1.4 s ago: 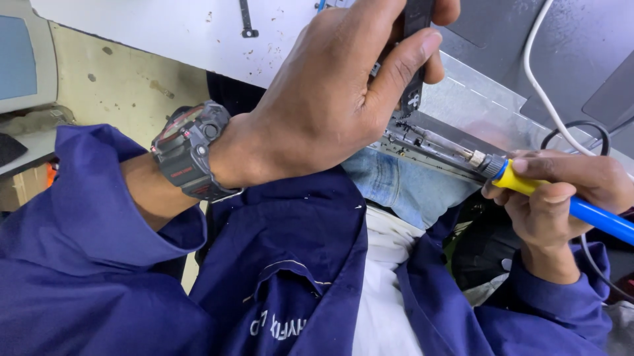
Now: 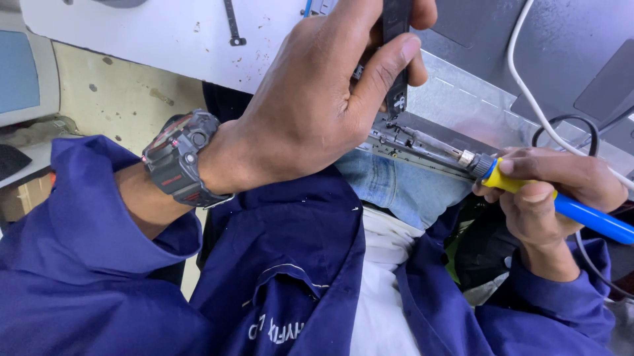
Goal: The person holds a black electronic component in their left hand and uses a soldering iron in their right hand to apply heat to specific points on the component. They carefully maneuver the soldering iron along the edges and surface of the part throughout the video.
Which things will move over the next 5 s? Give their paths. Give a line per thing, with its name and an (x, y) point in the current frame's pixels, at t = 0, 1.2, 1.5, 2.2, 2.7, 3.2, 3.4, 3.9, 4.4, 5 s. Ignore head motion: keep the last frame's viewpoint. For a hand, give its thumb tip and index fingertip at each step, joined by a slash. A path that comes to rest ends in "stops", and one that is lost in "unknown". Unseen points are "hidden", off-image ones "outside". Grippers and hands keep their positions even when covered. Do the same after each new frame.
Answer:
long black plastic strip: (397, 25) (398, 24) (398, 24) (400, 19) (401, 10) stops
right hand: (526, 192)/(506, 167) (527, 196)/(503, 170) (527, 195)/(503, 164) (528, 201)/(506, 176) (496, 174)/(513, 173) (497, 172)/(516, 171) (500, 173)/(506, 180) (501, 174)/(510, 174) (498, 173)/(513, 169) (496, 173)/(509, 167)

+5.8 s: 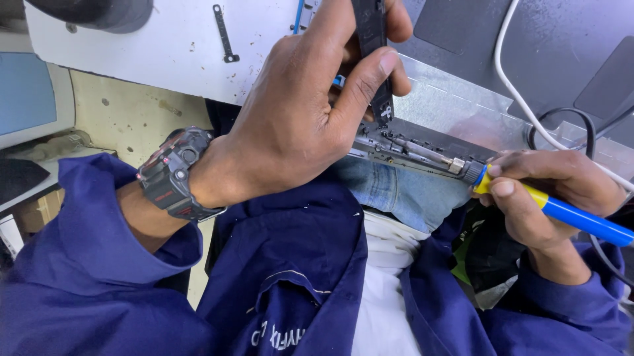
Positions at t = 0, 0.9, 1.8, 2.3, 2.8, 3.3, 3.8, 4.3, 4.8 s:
long black plastic strip: (371, 30) outside (190, 5) outside outside outside outside outside outside
blue and yellow soldering iron: (511, 189) (534, 172) (545, 176) (544, 163) (531, 172) (523, 176) (521, 177) (526, 178) (519, 178)
left hand: (392, 56)/(397, 31) (384, 17)/(378, 22) (398, 75)/(390, 49) (378, 87)/(378, 49) (393, 81)/(377, 27) (389, 87)/(380, 41) (376, 81)/(369, 42) stops
right hand: (497, 176)/(500, 169) (487, 169)/(517, 161) (504, 181)/(527, 147) (519, 161)/(548, 144) (500, 171)/(502, 152) (496, 173)/(502, 155) (492, 171)/(500, 157) (496, 170)/(502, 157) (490, 173)/(497, 157)

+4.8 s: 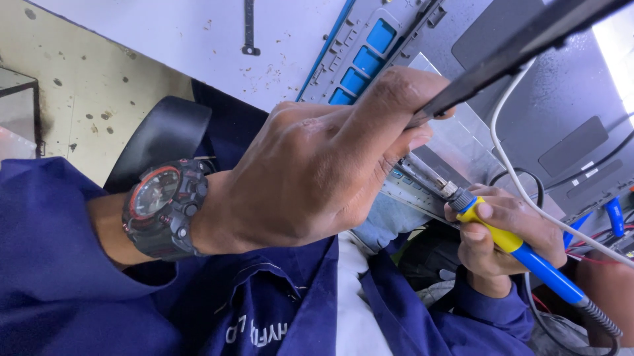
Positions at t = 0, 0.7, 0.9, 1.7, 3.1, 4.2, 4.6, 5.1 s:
long black plastic strip: (515, 51) (515, 47) (515, 50) (506, 51) (519, 36) (509, 36) (504, 38) (492, 37)
blue and yellow soldering iron: (498, 232) (497, 231) (498, 234) (498, 230) (508, 227) (508, 223) (507, 223) (512, 228)
left hand: (421, 132)/(436, 96) (420, 135)/(437, 97) (420, 131)/(436, 101) (418, 130)/(435, 103) (425, 144)/(431, 87) (424, 145)/(429, 85) (423, 141)/(438, 92) (423, 145)/(429, 87)

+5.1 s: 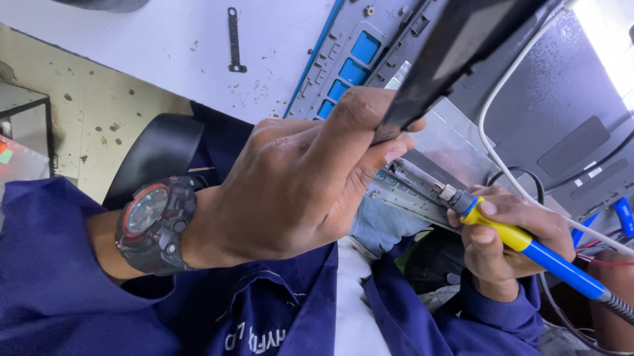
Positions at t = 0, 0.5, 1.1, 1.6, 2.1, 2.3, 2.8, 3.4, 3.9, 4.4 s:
long black plastic strip: (461, 47) (460, 52) (442, 51) (405, 54) (251, 41) (246, 36) (250, 30) (260, 25) (268, 29) (278, 28)
left hand: (403, 153)/(401, 98) (403, 152)/(407, 99) (401, 148)/(408, 106) (395, 149)/(405, 112) (400, 139)/(405, 120) (400, 135)/(405, 116) (398, 132)/(405, 114) (401, 131)/(405, 112) (401, 135)/(407, 122) (395, 135)/(404, 121)

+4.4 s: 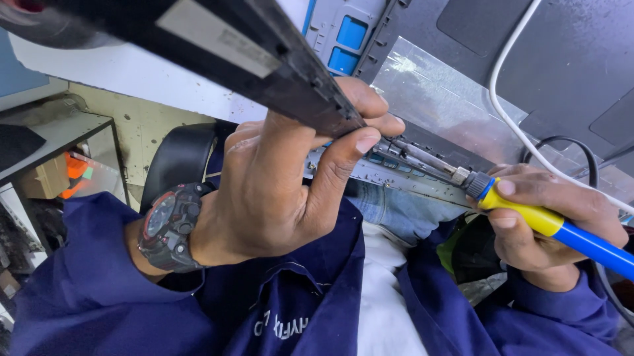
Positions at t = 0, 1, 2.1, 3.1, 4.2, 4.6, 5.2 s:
long black plastic strip: (223, 44) (222, 45) (213, 45) (209, 43) stops
blue and yellow soldering iron: (528, 213) (525, 216) (520, 216) (523, 215) (524, 216) (521, 216) (512, 217)
right hand: (504, 209)/(507, 186) (495, 205)/(512, 196) (490, 210)/(504, 200) (492, 207)/(507, 198) (495, 207)/(504, 198) (493, 209)/(505, 198) (480, 210)/(500, 198)

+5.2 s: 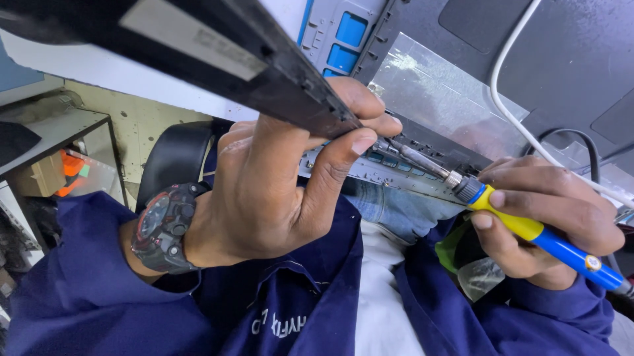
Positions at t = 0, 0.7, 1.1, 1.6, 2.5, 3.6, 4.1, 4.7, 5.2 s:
long black plastic strip: (200, 42) (206, 40) (204, 43) (199, 45) (190, 48) (198, 54) (187, 64) stops
blue and yellow soldering iron: (513, 218) (517, 219) (517, 219) (522, 215) (524, 217) (516, 216) (525, 217) (519, 214) (527, 215)
right hand: (481, 210)/(500, 198) (486, 208)/(506, 198) (490, 213)/(505, 200) (492, 207)/(505, 196) (498, 210)/(506, 198) (489, 211)/(502, 199) (499, 211)/(508, 199) (499, 208)/(506, 195) (506, 209)/(511, 197)

